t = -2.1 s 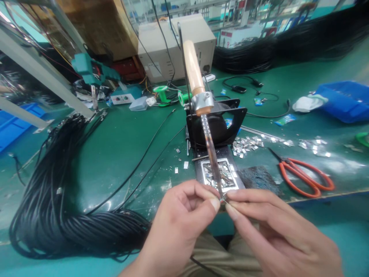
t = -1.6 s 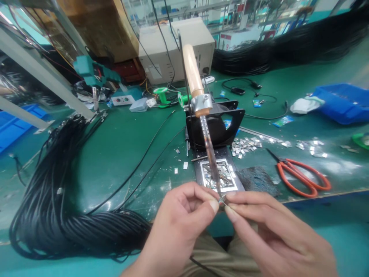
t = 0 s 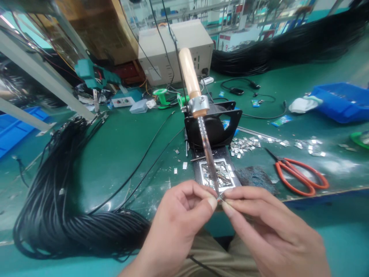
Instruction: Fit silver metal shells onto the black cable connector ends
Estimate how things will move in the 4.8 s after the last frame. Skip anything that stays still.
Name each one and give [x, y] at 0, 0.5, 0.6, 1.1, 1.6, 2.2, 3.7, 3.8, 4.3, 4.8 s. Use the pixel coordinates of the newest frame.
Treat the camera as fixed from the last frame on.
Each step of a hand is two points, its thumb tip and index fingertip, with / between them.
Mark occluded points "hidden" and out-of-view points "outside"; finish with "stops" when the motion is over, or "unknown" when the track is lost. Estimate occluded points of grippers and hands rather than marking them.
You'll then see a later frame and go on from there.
right hand: [230, 209]/[227, 213] [230, 208]/[226, 212] [230, 209]/[226, 213] [235, 193]/[234, 204] [226, 194]/[231, 216] [223, 192]/[225, 211] [224, 190]/[224, 208] [222, 191]/[224, 210] [224, 194]/[222, 212] [224, 192]/[225, 212]

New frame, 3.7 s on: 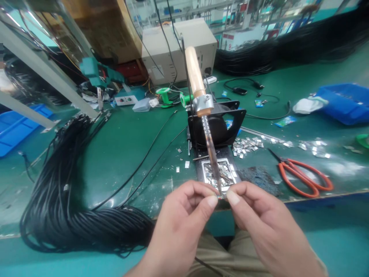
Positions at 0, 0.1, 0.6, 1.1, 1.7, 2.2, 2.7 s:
right hand: [227, 188]/[227, 207] [225, 190]/[226, 209] [227, 193]/[224, 211] [226, 190]/[227, 211] [229, 196]/[228, 212] stops

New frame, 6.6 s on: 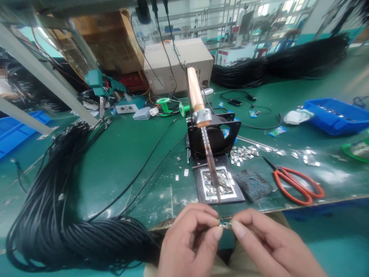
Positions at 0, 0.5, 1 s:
black cable with silver connector: [224, 225] [224, 223] [222, 207]
left hand: [215, 226]/[219, 232] [215, 226]/[219, 230] [212, 210]/[218, 216]

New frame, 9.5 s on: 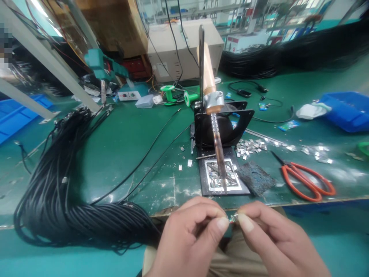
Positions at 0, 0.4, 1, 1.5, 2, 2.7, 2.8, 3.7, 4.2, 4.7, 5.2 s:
black cable with silver connector: [232, 219] [228, 206] [227, 201] [227, 197] [226, 195] [226, 196] [226, 196] [225, 195] [226, 194] [225, 196] [227, 202]
left hand: [226, 216]/[234, 233] [223, 204]/[231, 219] [224, 200]/[230, 212] [223, 196]/[228, 210] [223, 193]/[227, 208] [223, 194]/[227, 205] [223, 194]/[228, 205] [223, 193]/[229, 206] [224, 192]/[228, 207] [223, 195]/[226, 209] [222, 200]/[226, 210]
right hand: [237, 214]/[234, 233] [235, 203]/[232, 222] [236, 196]/[232, 215] [234, 193]/[232, 213] [233, 192]/[230, 210] [232, 192]/[230, 211] [232, 190]/[231, 211] [231, 189]/[228, 209] [233, 188]/[231, 208] [232, 192]/[229, 211] [233, 200]/[228, 216]

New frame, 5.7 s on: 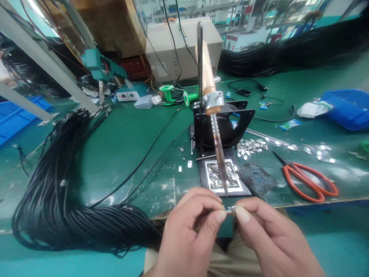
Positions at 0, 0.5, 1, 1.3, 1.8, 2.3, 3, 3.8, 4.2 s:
black cable with silver connector: [229, 210] [230, 214] [229, 211] [230, 208] [229, 207] [228, 202] [227, 198] stops
left hand: [221, 208]/[228, 218] [225, 212]/[232, 224] [227, 210]/[234, 221] [229, 209]/[234, 220] [228, 207]/[235, 218] [226, 202]/[232, 212] [225, 196]/[230, 206] stops
right hand: [235, 207]/[230, 224] [236, 209]/[237, 232] [233, 205]/[232, 225] [233, 204]/[229, 223] [232, 202]/[231, 222] [233, 198]/[228, 216] [233, 195]/[229, 213] [234, 192]/[229, 210] [234, 192]/[229, 210]

